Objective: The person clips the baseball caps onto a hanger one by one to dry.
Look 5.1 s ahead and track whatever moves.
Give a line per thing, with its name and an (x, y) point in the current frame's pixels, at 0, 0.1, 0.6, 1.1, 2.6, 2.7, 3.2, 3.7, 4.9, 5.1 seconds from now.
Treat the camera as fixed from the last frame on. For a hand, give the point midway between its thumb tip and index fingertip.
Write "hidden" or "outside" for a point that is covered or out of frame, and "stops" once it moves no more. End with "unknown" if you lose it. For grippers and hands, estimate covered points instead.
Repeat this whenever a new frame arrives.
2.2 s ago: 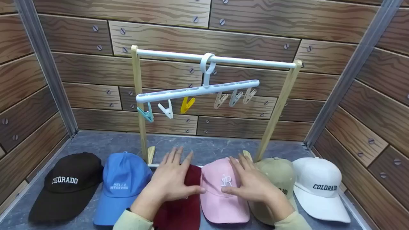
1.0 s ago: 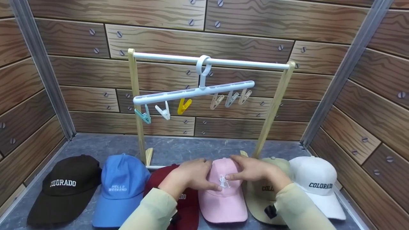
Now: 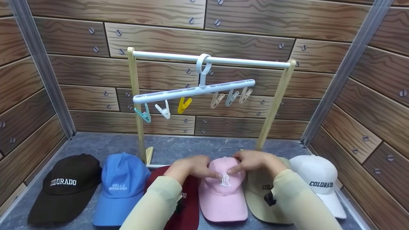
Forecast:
pink baseball cap: (223, 188) (223, 188) (222, 188) (223, 188) (224, 183) (224, 183) (225, 178) (226, 173) (225, 161) (225, 159)
left hand: (222, 175) (221, 174) (224, 172) (225, 171) (227, 162) (227, 161) (229, 158) (229, 154) (229, 143) (229, 141)
right hand: (234, 169) (235, 169) (236, 168) (237, 168) (241, 163) (241, 163) (241, 159) (242, 156) (242, 145) (242, 143)

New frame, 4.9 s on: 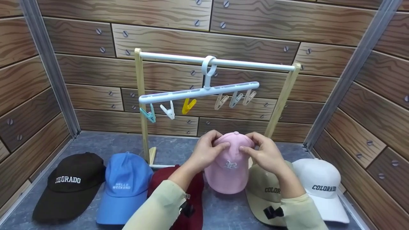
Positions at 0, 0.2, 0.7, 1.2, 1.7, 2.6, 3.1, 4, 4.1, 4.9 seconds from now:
pink baseball cap: (228, 163) (228, 161) (228, 156) (228, 153) (228, 150) (227, 146) (227, 146) (226, 147) stops
left hand: (232, 145) (232, 143) (232, 138) (232, 134) (232, 131) stops
right hand: (245, 146) (245, 145) (245, 141) (245, 138) (245, 134) (244, 131) (244, 129) (255, 106) (256, 104) (254, 98)

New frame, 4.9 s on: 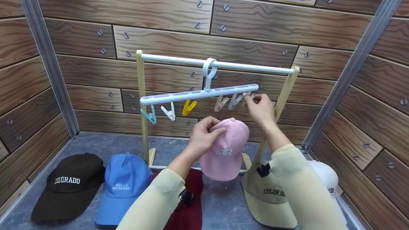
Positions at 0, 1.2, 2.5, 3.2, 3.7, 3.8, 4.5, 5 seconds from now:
pink baseball cap: (224, 149) (223, 150) (220, 156) (218, 158) stops
left hand: (230, 130) (229, 131) (223, 137) stops
right hand: (253, 100) (248, 104) (233, 119) (233, 120) (233, 122) stops

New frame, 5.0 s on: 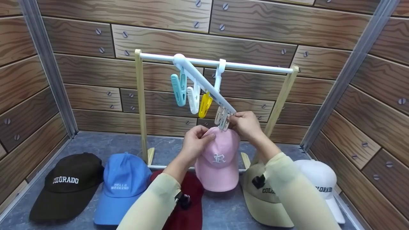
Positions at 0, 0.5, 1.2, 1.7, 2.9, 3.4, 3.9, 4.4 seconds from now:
left hand: (219, 137) (219, 138) (220, 138) (221, 138) (216, 139) (213, 140) (213, 144) (216, 151)
right hand: (234, 124) (234, 125) (235, 126) (234, 126) (236, 123) (236, 125) (239, 137) (239, 149)

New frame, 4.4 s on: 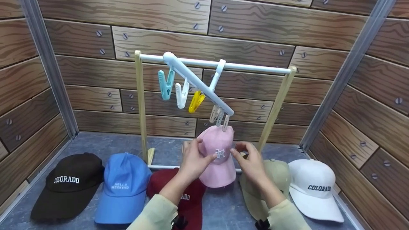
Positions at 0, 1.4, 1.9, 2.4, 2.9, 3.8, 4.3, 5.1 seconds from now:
khaki Colorado baseball cap: (265, 190) (265, 190) (265, 190) (269, 192) (268, 192) (268, 194) (267, 196) (265, 201)
left hand: (215, 151) (251, 175) (257, 180) (260, 184) (260, 182) (261, 180) (260, 179) (261, 176)
right hand: (238, 149) (262, 159) (271, 160) (273, 163) (273, 164) (274, 166) (273, 166) (267, 169)

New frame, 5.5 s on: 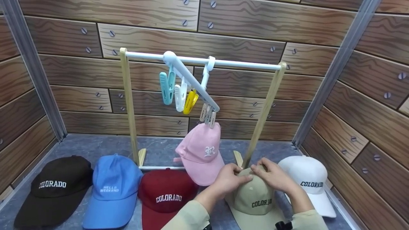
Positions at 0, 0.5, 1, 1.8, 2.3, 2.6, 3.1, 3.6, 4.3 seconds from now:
khaki Colorado baseball cap: (256, 201) (253, 202) (249, 202) (244, 200) (238, 198) (235, 197) (232, 195) (226, 192) (220, 186)
left hand: (252, 177) (250, 177) (248, 177) (244, 174) (239, 173) (236, 172) (234, 170) (232, 167) (224, 162)
right hand: (259, 170) (261, 174) (265, 177) (263, 175) (259, 173) (257, 173) (254, 170) (251, 167) (244, 160)

